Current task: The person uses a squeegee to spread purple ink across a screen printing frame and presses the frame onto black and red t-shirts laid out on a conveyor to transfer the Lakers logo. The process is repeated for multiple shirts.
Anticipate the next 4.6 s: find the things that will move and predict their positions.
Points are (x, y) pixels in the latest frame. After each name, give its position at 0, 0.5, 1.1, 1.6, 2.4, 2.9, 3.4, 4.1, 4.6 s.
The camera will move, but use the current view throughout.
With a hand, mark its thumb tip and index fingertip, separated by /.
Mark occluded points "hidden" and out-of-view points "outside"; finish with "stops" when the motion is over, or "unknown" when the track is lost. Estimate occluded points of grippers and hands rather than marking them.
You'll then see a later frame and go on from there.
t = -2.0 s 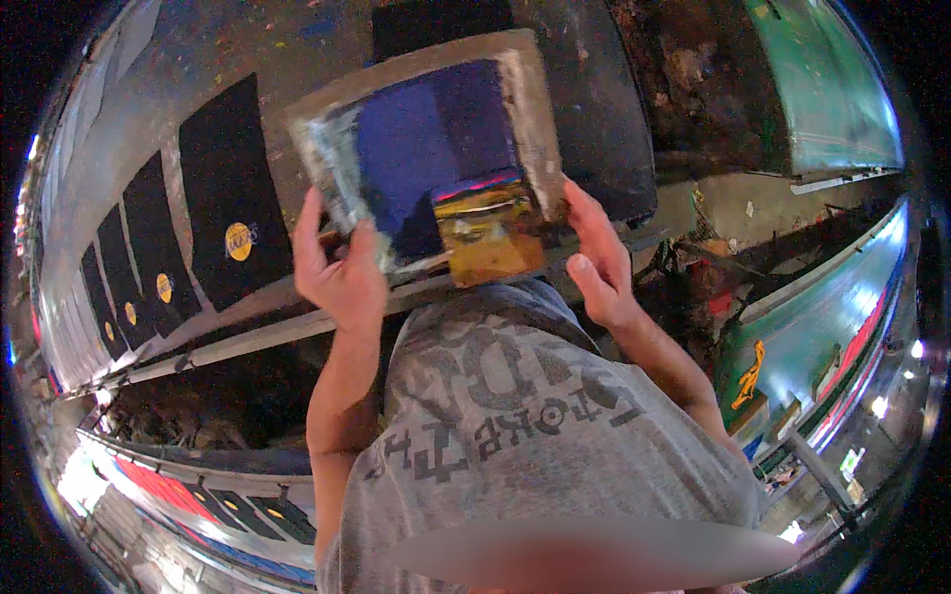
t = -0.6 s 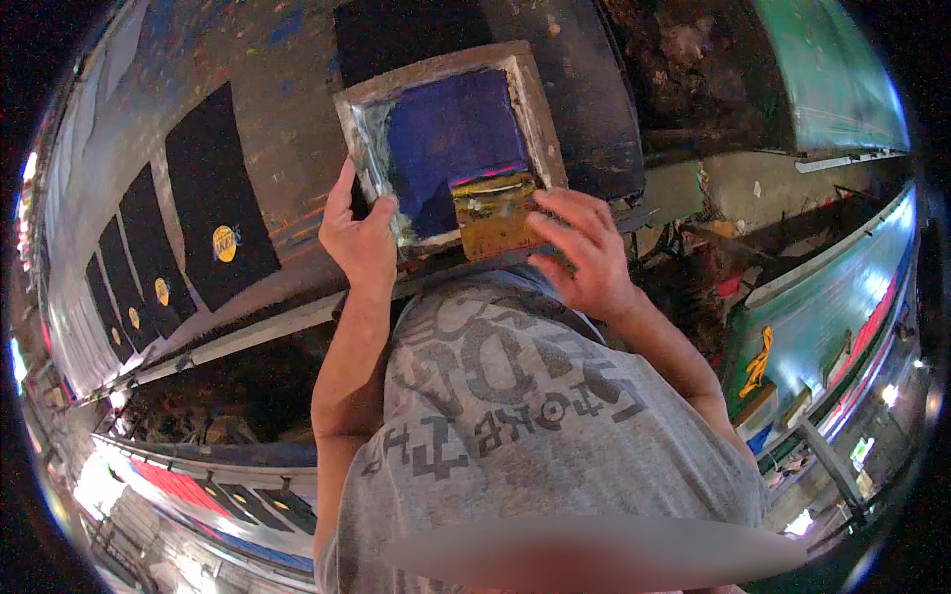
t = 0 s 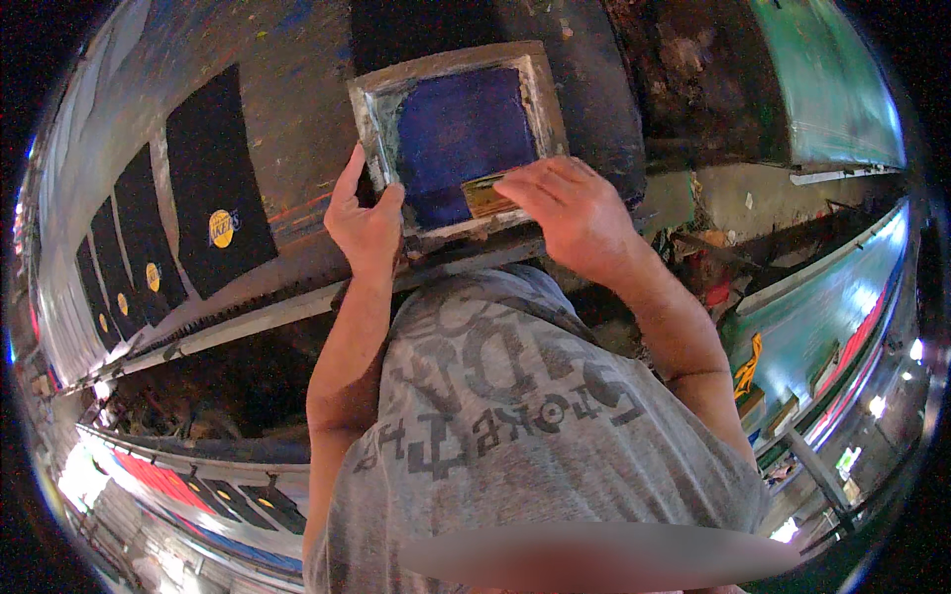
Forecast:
wooden screen printing frame with purple ink: (461, 146) (465, 147) (470, 148) (468, 145) (467, 144) (465, 145) (460, 143) (458, 145) (392, 140)
yellow wooden squeegee: (498, 195) (517, 208) (451, 90) (484, 204) (486, 169) (464, 137) (496, 200) (500, 208) (448, 246)
left hand: (393, 183)/(362, 145) (385, 172)/(366, 149) (389, 170)/(372, 149) (386, 173)/(372, 150) (384, 173)/(370, 151) (381, 173)/(366, 151) (382, 175)/(361, 153) (389, 184)/(355, 155) (308, 232)/(260, 209)
right hand: (536, 213)/(506, 187) (548, 238)/(522, 215) (480, 101)/(447, 83) (505, 222)/(479, 205) (522, 164)/(486, 152) (503, 129)/(471, 128) (523, 222)/(500, 202) (443, 18)/(438, 26) (454, 4)/(442, 18)

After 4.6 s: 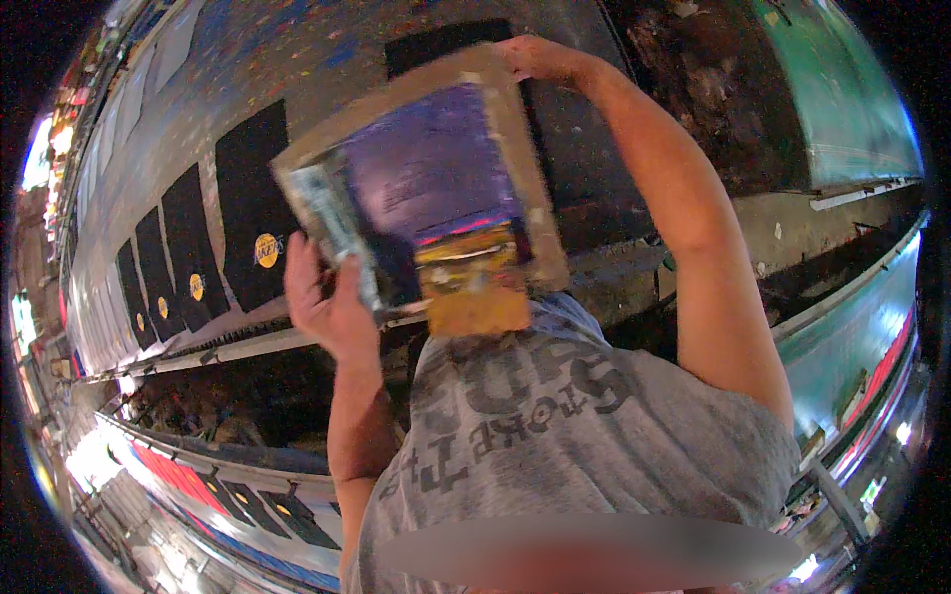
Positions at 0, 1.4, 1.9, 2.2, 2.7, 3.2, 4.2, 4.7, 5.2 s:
wooden screen printing frame with purple ink: (423, 181) (250, 390) (296, 399) (361, 467) (517, 546) (577, 561) (702, 467) (716, 444) (586, 521)
yellow wooden squeegee: (473, 279) (318, 410) (370, 401) (440, 445) (559, 500) (605, 520) (702, 424) (706, 409) (574, 509)
left hand: (346, 260)/(303, 237) (288, 455)/(264, 462) (339, 466)/(316, 475) (414, 520)/(388, 534) (576, 555)/(566, 574) (630, 552)/(625, 566) (742, 447)/(752, 451) (750, 425)/(763, 425) (633, 485)/(650, 497)
right hand: (477, 52)/(469, 63) (541, 39)/(535, 14) (540, 51)/(528, 21) (534, 41)/(523, 19) (497, 21)/outside (378, 64)/(357, 51) (538, 509)/(534, 533) (559, 516)/(552, 535) (543, 513)/(532, 528)

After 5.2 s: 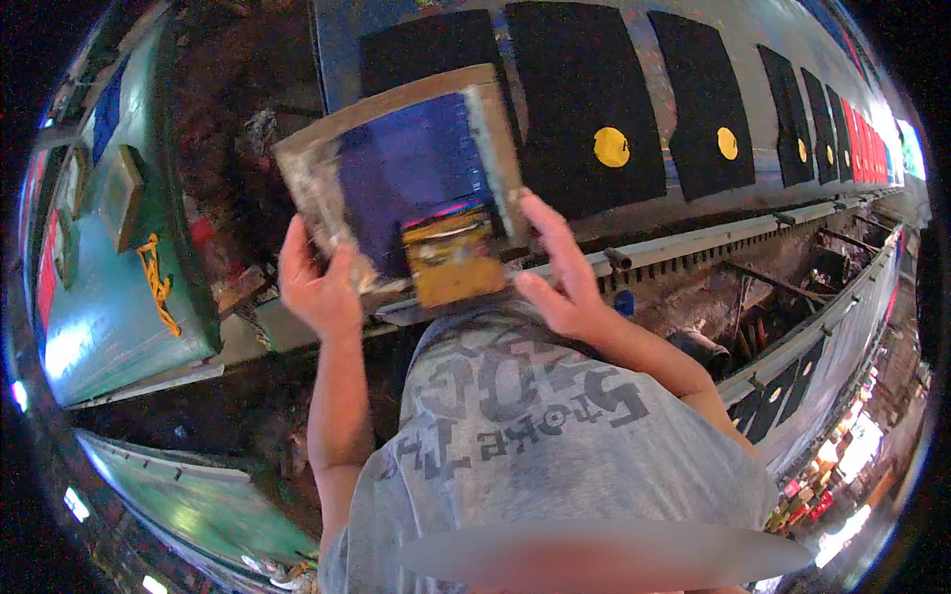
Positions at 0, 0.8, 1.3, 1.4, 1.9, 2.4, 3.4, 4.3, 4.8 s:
wooden screen printing frame with purple ink: (409, 178) (458, 182) (460, 181) stops
yellow wooden squeegee: (453, 257) (499, 248) (497, 245) (497, 245) (492, 236) (446, 141) (480, 179) (486, 241) (484, 185)
left hand: (343, 246)/(300, 220) (398, 226)/(360, 193) (398, 223)/(364, 189) (398, 223)/(365, 187) (402, 217)/(373, 185) (396, 208)/(378, 183) stops
right hand: (516, 282)/(523, 205) (560, 269)/(573, 199) (549, 272)/(562, 211) (536, 284)/(531, 243) (520, 257)/(492, 233) (482, 146)/(450, 131) (516, 190)/(488, 174) (517, 236)/(490, 222) (519, 196)/(493, 180)

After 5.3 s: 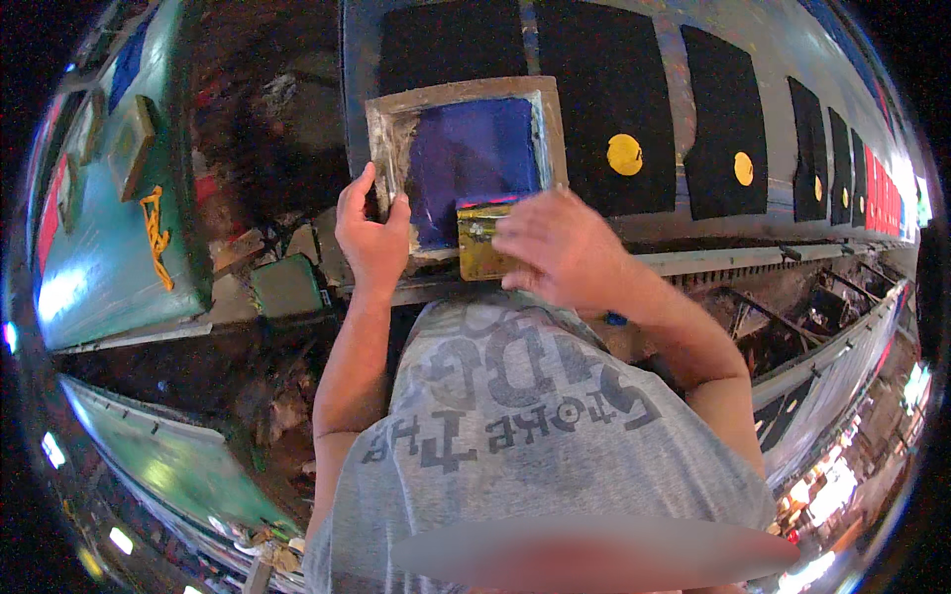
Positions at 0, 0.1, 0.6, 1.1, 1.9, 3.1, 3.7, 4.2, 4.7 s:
wooden screen printing frame with purple ink: (468, 168) (466, 168) (476, 172) (292, 198) (290, 179) (590, 161) stops
yellow wooden squeegee: (496, 239) (502, 242) (502, 242) (338, 283) (348, 270) (616, 237) (616, 234) (617, 232) (628, 229)
left hand: (396, 196)/(372, 166) (397, 197)/(372, 165) (404, 203)/(376, 168) (250, 274)/(216, 257) (241, 268)/(201, 252) (516, 191)/(485, 147) (522, 189)/(491, 147) (526, 185)/(497, 144) (531, 185)/(504, 144)
right hand: (513, 272)/(498, 237) (499, 206)/(491, 164) (437, 55)/(473, 51) (467, 43)/(487, 45) (549, 112)/(570, 60) (666, 261)/(682, 209) (663, 261)/(681, 209) (642, 273)/(631, 247) (657, 247)/(639, 224)

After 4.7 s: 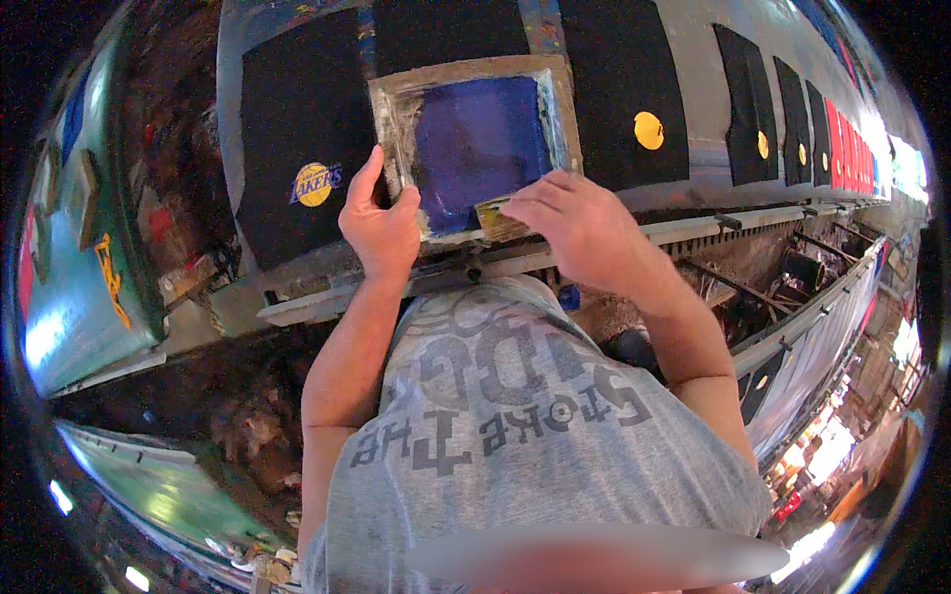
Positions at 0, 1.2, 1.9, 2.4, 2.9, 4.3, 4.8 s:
wooden screen printing frame with purple ink: (475, 148) (480, 153) (469, 146) (482, 142) (480, 150) (491, 143) (436, 135)
yellow wooden squeegee: (511, 217) (501, 218) (503, 208) (487, 194) (496, 107) (529, 220) (489, 231)
left hand: (413, 186)/(382, 149) (410, 173)/(393, 147) (387, 169)/(368, 143) (397, 169)/(380, 142) (399, 174)/(381, 146) (418, 187)/(387, 157) (353, 196)/(308, 175)
right hand: (542, 232)/(515, 210) (543, 225)/(505, 207) (548, 211)/(516, 201) (524, 203)/(499, 196) (533, 110)/(514, 99) (451, 34)/(475, 38) (487, 8)/(490, 20)

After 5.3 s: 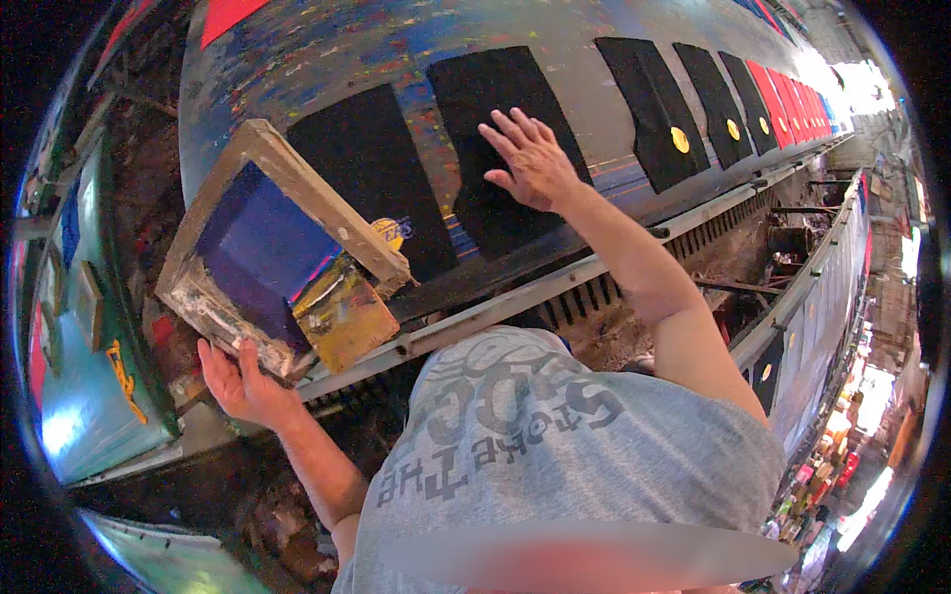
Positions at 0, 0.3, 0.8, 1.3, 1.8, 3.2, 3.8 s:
wooden screen printing frame with purple ink: (275, 252) (293, 250) (498, 182) (513, 189) stops
yellow wooden squeegee: (345, 315) (371, 317) (557, 242) (566, 243) (566, 241) (495, 138) (538, 192)
left hand: (244, 341)/(204, 338) (255, 341)/(211, 336) (435, 245)/(390, 217) (458, 238)/(420, 208) (457, 236)/(420, 207) (464, 229)/(432, 200) (450, 219)/(429, 200)
right hand: (484, 174)/(484, 125) (523, 171)/(523, 119) (608, 270)/(609, 204) (613, 269)/(613, 207) (604, 275)/(620, 208) (528, 140)/(501, 129) (575, 186)/(544, 178)

